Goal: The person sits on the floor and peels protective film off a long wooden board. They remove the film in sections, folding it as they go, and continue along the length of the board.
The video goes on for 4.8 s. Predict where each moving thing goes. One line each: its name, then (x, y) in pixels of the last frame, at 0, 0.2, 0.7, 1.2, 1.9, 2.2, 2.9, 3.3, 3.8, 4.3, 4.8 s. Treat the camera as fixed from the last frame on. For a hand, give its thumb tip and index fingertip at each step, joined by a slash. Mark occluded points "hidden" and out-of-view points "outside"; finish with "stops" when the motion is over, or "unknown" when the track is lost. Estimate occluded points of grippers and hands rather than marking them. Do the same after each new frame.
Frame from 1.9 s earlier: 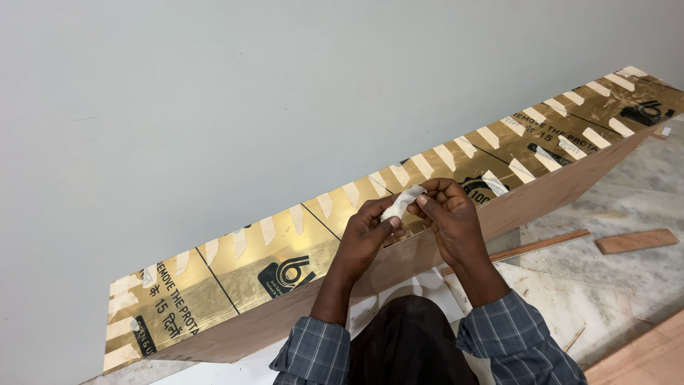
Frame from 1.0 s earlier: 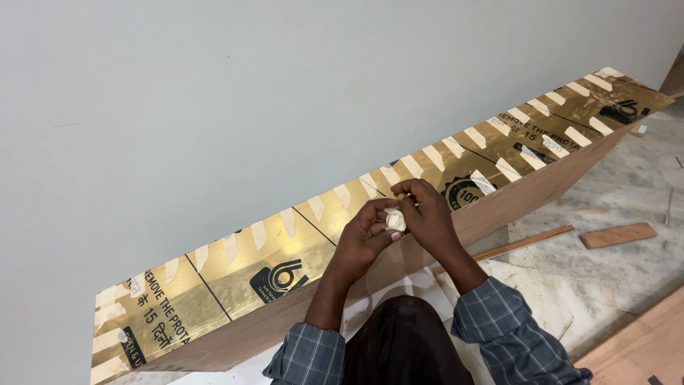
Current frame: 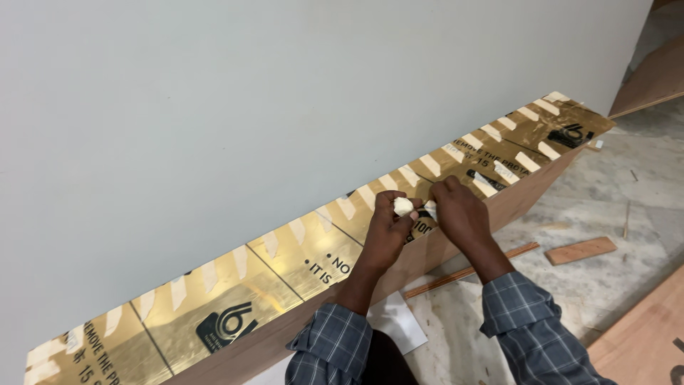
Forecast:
crumpled masking tape ball: (403, 206) (407, 204) (393, 205) (396, 205) (399, 201) (396, 206) (402, 208) (403, 205) (408, 210) (418, 217) (413, 206)
masking tape strip: (431, 209) (431, 209) (430, 207) (429, 212) (441, 230) (431, 240) (405, 240) (416, 193) (417, 193) hidden hidden
left hand: (414, 213)/(405, 197) (419, 210)/(412, 193) (397, 210)/(405, 203) (400, 197)/(405, 191) (400, 201)/(410, 193) (394, 198)/(409, 199) (393, 194)/(413, 197) (400, 201)/(411, 190) (408, 212)/(408, 189) (418, 227)/(423, 206) (412, 216)/(407, 200)
right hand: (439, 203)/(436, 197) (438, 204)/(437, 198) (437, 199)/(432, 194) (431, 206)/(437, 200) (446, 248)/(450, 240) (431, 269)/(435, 259) (436, 239)/(432, 229) (434, 203)/(434, 190) (420, 200)/(427, 190) (427, 203)/(432, 180) (419, 207)/(415, 197)

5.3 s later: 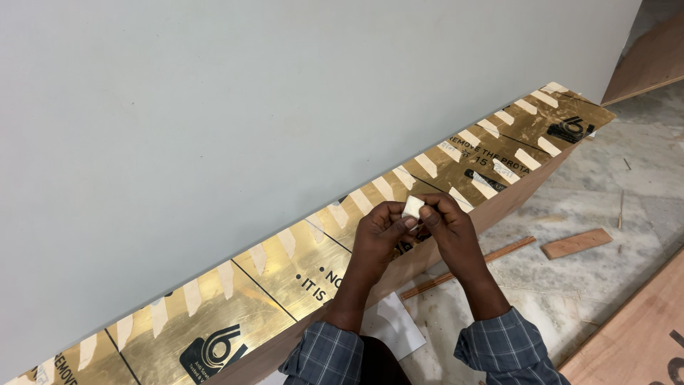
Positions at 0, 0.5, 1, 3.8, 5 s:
crumpled masking tape ball: (413, 210) (394, 217) hidden hidden (402, 209)
masking tape strip: (461, 199) (461, 199) (457, 200) hidden (433, 204)
left hand: (411, 219)/(412, 211) (386, 213)/(400, 200) (399, 203)/(403, 238) (332, 236)/(325, 212) (407, 209)/(411, 193)
right hand: (424, 208)/(415, 202) (403, 226)/(400, 205) (464, 189)/(464, 185) unknown

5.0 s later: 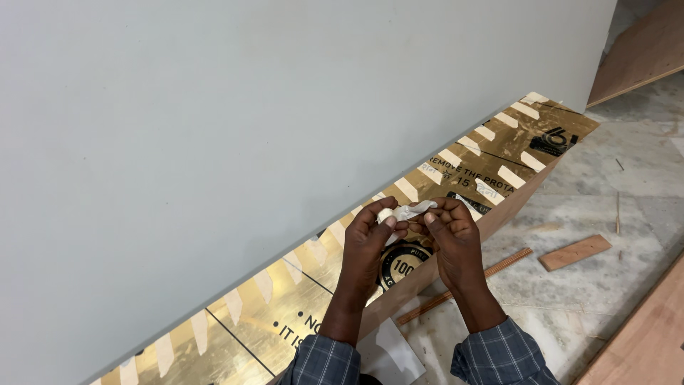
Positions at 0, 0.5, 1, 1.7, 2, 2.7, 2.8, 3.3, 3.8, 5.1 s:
crumpled masking tape ball: (386, 217) (391, 215) (390, 214) (401, 223) (402, 223) (386, 214) (385, 214) (378, 219) (389, 223) (396, 227)
masking tape strip: (413, 211) (410, 204) (409, 201) (409, 198) (400, 201) hidden hidden hidden hidden hidden
masking tape strip: (469, 210) (469, 210) (469, 210) (469, 210) (469, 210) (469, 210) (468, 209) (462, 204) (463, 206) (478, 233)
left hand: (390, 217)/(394, 201) (388, 215)/(395, 197) (399, 224)/(397, 200) (398, 232)/(400, 204) (401, 233)/(408, 211) (394, 220)/(387, 205) (392, 219)/(386, 204) (386, 228)/(387, 210) (397, 223)/(406, 211) (407, 223)/(412, 222)
right hand: (429, 214)/(429, 202) (412, 216)/(425, 191) (399, 220)/(423, 188) (408, 204)/(415, 197) (407, 201)/(407, 200) (417, 200)/(410, 194) (433, 197)/(425, 191) (470, 196)/(466, 192) (468, 195)/(467, 194) (494, 232)/(491, 231)

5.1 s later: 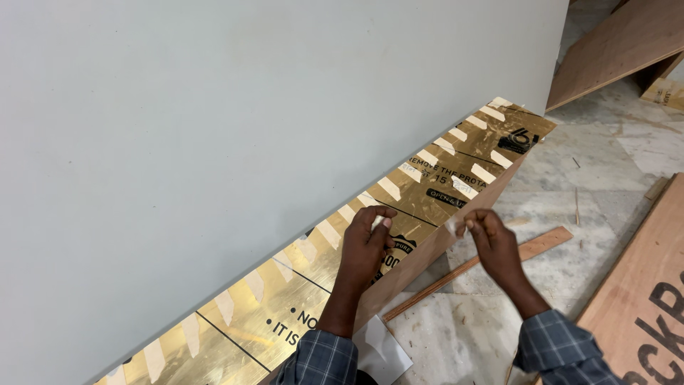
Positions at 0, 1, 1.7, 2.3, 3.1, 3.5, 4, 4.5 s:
crumpled masking tape ball: (378, 222) (359, 219) (370, 220) (367, 219) (381, 225) (373, 232) stops
masking tape strip: (454, 227) (380, 232) (394, 212) (345, 215) hidden hidden hidden hidden
left hand: (389, 218)/(393, 217) (362, 215)/(371, 196) (360, 210)/(366, 207) (357, 210)/(350, 206) (377, 218)/(383, 219) (387, 222)/(387, 229) (393, 235)/(376, 218) (366, 216)/(372, 229)
right hand: (468, 225)/(466, 224) (400, 223)/(390, 213) (386, 215)/(392, 200) (376, 226)/(380, 214) (385, 235)/(384, 211) (413, 206)/(406, 201) (457, 182)/(453, 179) (455, 181)/(454, 178)

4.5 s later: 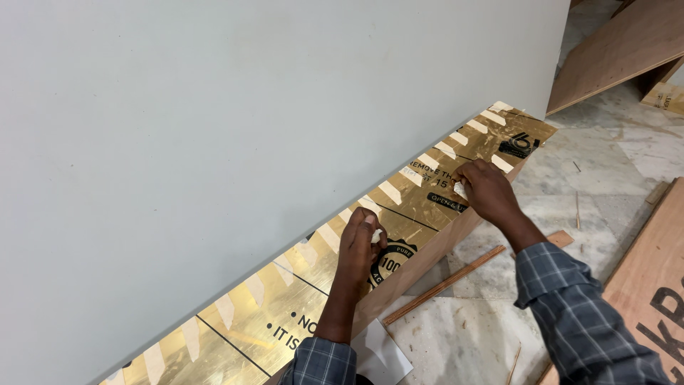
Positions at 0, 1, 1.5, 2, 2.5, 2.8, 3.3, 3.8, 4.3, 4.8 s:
crumpled masking tape ball: (375, 235) (377, 223) (373, 223) (378, 220) (376, 219) (371, 227) (373, 233) (388, 229) (408, 216) (403, 221)
masking tape strip: (461, 189) (441, 286) (398, 213) (397, 206) (397, 217) hidden hidden hidden hidden hidden
masking tape strip: (487, 177) (487, 177) (487, 177) (487, 177) (487, 177) (487, 177) (483, 175) (480, 172) (487, 171) (505, 195)
left hand: (371, 216)/(377, 229) (362, 212)/(388, 212) (383, 223)/(383, 204) (371, 214)/(376, 205) (365, 212)/(369, 212) (386, 226)/(382, 214) (387, 225)/(390, 224) (411, 222)/(403, 228) (420, 216)/(417, 212) (411, 218)/(418, 211)
right hand: (460, 182)/(459, 178) (446, 276)/(440, 281) (420, 203)/(417, 198) (391, 209)/(404, 198) (387, 222)/(402, 207) (386, 222)/(388, 216) (477, 174)/(470, 165) (483, 168)/(485, 167) (482, 170)/(484, 163) (517, 189)/(512, 191)

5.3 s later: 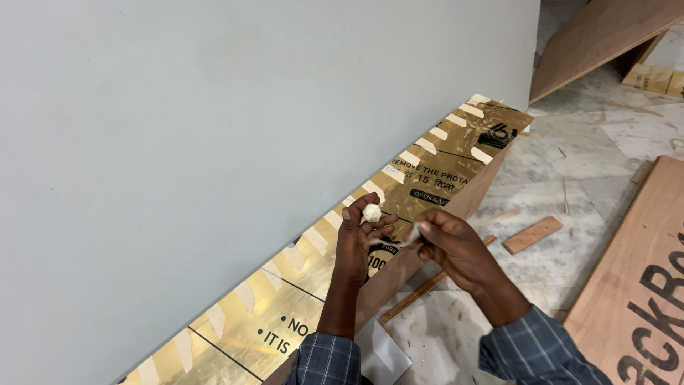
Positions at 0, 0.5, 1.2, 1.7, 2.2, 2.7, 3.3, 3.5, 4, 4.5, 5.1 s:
crumpled masking tape ball: (371, 213) (372, 214) (369, 211) (377, 219) (370, 221) (377, 223) (385, 224) (382, 223) (379, 217) (358, 233) outside
masking tape strip: (404, 238) (392, 199) (385, 198) hidden hidden hidden hidden hidden hidden hidden hidden
masking tape strip: (481, 155) (481, 155) (481, 155) (481, 155) (476, 152) (472, 150) (474, 153) (474, 156) (482, 195) (385, 309) outside
left hand: (344, 209)/(374, 197) (377, 218)/(377, 199) (361, 213)/(350, 206) (374, 220)/(376, 207) (374, 220)/(379, 227) (400, 221)/(397, 222) (400, 227)/(390, 205) (399, 228)/(390, 207) (388, 213)/(390, 209) (339, 223)/(364, 217) outside
right hand: (427, 222)/(421, 227) (417, 182)/(408, 184) (381, 209)/(390, 194) (381, 209)/(386, 207) (464, 156)/(460, 150) (473, 156)/(473, 148) (476, 149)/(477, 145) (477, 150)/(480, 150) (497, 194)/(490, 197) (415, 279)/(406, 274) outside/(252, 364)

